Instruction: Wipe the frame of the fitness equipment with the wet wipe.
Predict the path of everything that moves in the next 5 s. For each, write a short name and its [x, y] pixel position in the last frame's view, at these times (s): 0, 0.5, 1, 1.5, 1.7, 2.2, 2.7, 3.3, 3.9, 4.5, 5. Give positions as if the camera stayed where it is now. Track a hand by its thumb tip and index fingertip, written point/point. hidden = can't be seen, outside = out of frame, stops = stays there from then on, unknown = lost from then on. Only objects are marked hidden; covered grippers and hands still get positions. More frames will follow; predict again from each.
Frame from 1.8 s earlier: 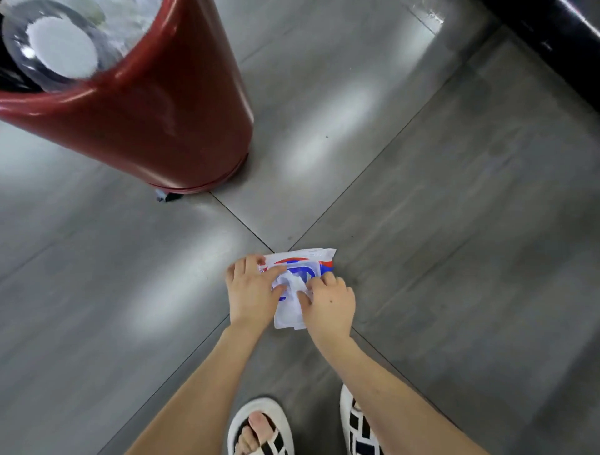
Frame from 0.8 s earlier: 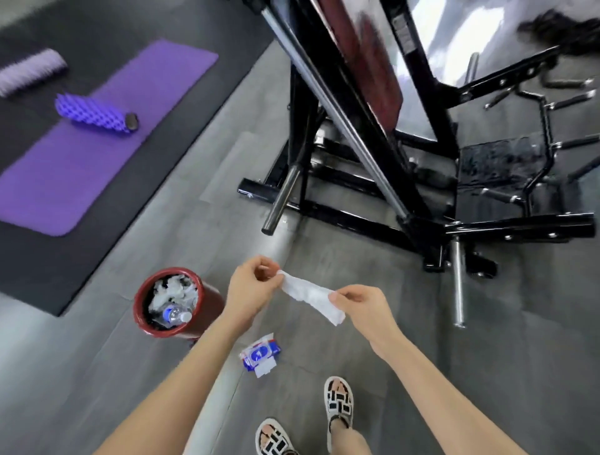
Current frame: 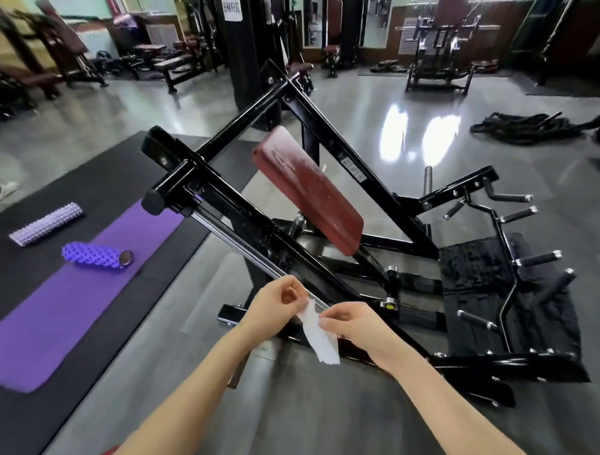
white wet wipe: [320, 335] [315, 250] [270, 198] [218, 146] [214, 136] [199, 147] [201, 143] [209, 131] [208, 120] [233, 118] [249, 106]
left hand: [306, 299]/[305, 299] [295, 224]/[297, 233] [257, 187]/[260, 187] [211, 140]/[214, 134] [177, 121]/[180, 116] [163, 126]/[164, 124] [152, 124]/[159, 125] [173, 117]/[177, 119] [194, 121]/[196, 122] [213, 109]/[220, 108] [249, 111]/[259, 105]
right hand: [316, 323]/[314, 322] [326, 233]/[324, 234] [284, 191]/[276, 184] [220, 144]/[216, 137] [219, 134]/[211, 130] [204, 145]/[199, 144] [204, 140]/[204, 140] [211, 141]/[206, 139] [193, 125]/[215, 134] [225, 126]/[234, 131] [242, 115]/[250, 109]

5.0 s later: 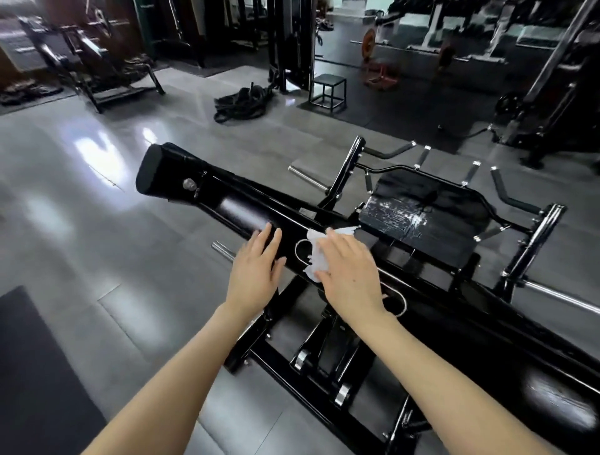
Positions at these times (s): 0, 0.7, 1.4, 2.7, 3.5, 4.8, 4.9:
white wet wipe: [323, 250] [279, 218] [268, 227] [232, 182] [416, 287] [495, 356] [532, 390]
left hand: [283, 260]/[276, 235] [183, 187]/[188, 176] [185, 166]/[194, 161] [221, 201]/[222, 197] [298, 226]/[304, 217] [416, 304]/[419, 283] [421, 306]/[422, 285]
right hand: [320, 276]/[321, 252] [277, 237]/[288, 208] [272, 262]/[259, 217] [231, 182]/[232, 177] [401, 296]/[425, 285] [479, 367]/[513, 347] [507, 393]/[554, 387]

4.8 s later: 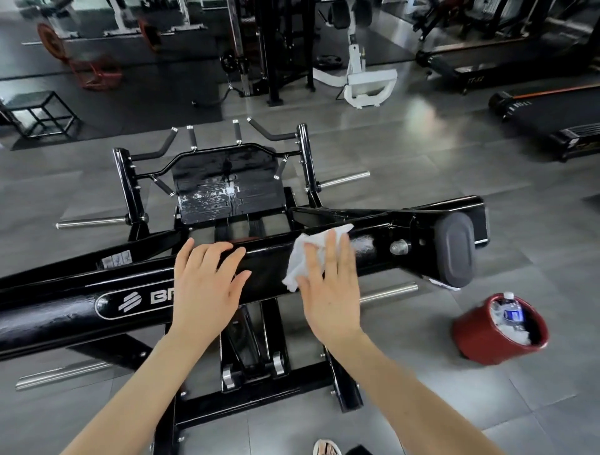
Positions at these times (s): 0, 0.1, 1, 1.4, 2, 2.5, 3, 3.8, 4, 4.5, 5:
white wet wipe: [311, 254] [339, 255] [443, 249] [441, 237] [420, 213] [406, 216] [404, 210] [414, 197] [435, 223] [453, 226] [445, 186]
left hand: [242, 265]/[235, 248] [247, 264]/[238, 248] [358, 250]/[355, 231] [427, 221]/[418, 210] [449, 216]/[443, 209] [474, 215]/[461, 210] [465, 205]/[450, 210] [440, 202]/[445, 206] [450, 199]/[444, 208] [461, 181]/[458, 190] [407, 203]/[398, 206]
right hand: [308, 269]/[315, 240] [331, 270]/[346, 244] [438, 274]/[445, 250] [442, 251]/[451, 229] [438, 231]/[427, 203] [425, 238]/[412, 205] [414, 213]/[398, 227] [424, 208]/[438, 220] [451, 226]/[435, 224] [478, 235]/[454, 232] [441, 189]/[460, 197]

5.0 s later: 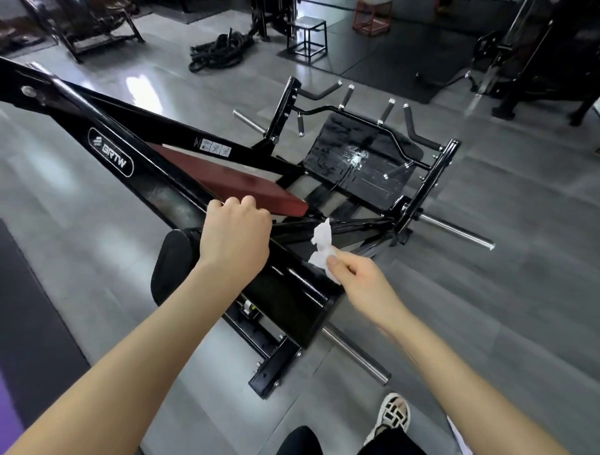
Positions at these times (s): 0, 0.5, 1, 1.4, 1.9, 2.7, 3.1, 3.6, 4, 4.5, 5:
white wet wipe: [324, 250] [307, 229] [307, 232] [304, 233] [313, 233] [333, 228] [302, 231] [308, 219] [313, 225] [303, 223] [304, 225]
left hand: [260, 224]/[258, 223] [254, 225]/[255, 237] [260, 226]/[257, 235] [289, 219]/[282, 218] [299, 219]/[294, 218] [300, 232]/[302, 230] [292, 228]/[290, 218] [315, 222]/[306, 227] [317, 222]/[314, 220] [316, 220]/[297, 232] [305, 229]/[291, 253]
right hand: [325, 253]/[317, 273] [310, 237]/[299, 217] [311, 237]/[300, 219] [311, 242]/[300, 224] [322, 238]/[310, 230] [342, 238]/[332, 228] [312, 245]/[309, 231] [308, 232]/[304, 220] [302, 229]/[302, 224] [291, 213]/[292, 212] [303, 220]/[304, 217]

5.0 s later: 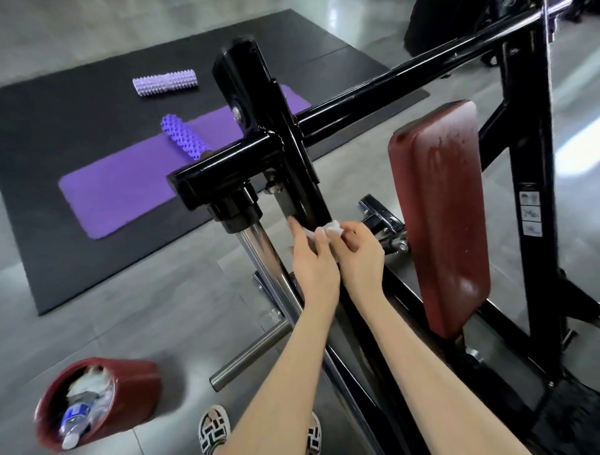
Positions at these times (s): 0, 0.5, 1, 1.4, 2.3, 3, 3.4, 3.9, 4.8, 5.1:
white wet wipe: [324, 232] [346, 270] [335, 272] [346, 300] [372, 358] [351, 311] [344, 286] [344, 279] [345, 265] [345, 274]
left hand: [317, 229]/[292, 215] [335, 271]/[303, 254] [320, 266]/[292, 242] [318, 274]/[326, 256] [369, 271]/[371, 260] [373, 264]/[390, 248] [354, 195]/[358, 181] [349, 199]/[364, 179] [333, 171]/[338, 164] [350, 211]/[351, 199]
right hand: [329, 229]/[334, 229] [347, 270]/[343, 270] [326, 268]/[344, 249] [333, 298]/[357, 278] [360, 357]/[385, 338] [364, 299]/[349, 291] [357, 274]/[339, 277] [338, 226]/[319, 229] [351, 248]/[326, 255] [361, 255]/[331, 272]

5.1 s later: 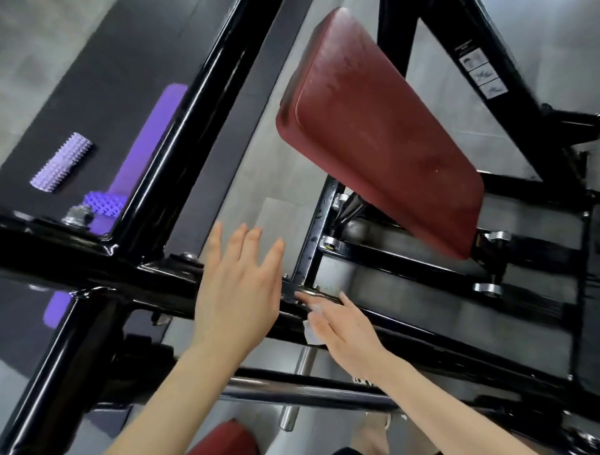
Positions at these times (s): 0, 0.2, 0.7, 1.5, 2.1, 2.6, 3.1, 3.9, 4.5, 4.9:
white wet wipe: [313, 330] [342, 323] [306, 313] [343, 317] [399, 350] [435, 360] [461, 374] [530, 404] [424, 410] [434, 409]
left hand: [271, 268]/[267, 245] [269, 280]/[260, 272] [293, 275]/[280, 276] [298, 267]/[290, 258] [358, 312]/[351, 316] [388, 353]/[386, 349] [420, 359]/[420, 360] [469, 396]/[463, 385] [402, 447]/[404, 431] [367, 403]/[348, 388]
right hand: [313, 310]/[302, 323] [337, 302]/[319, 300] [299, 297]/[284, 290] [331, 303]/[317, 306] [398, 335]/[388, 335] [441, 353]/[425, 337] [458, 378]/[460, 351] [525, 405]/[517, 400] [428, 417]/[422, 389] [427, 410]/[430, 401]

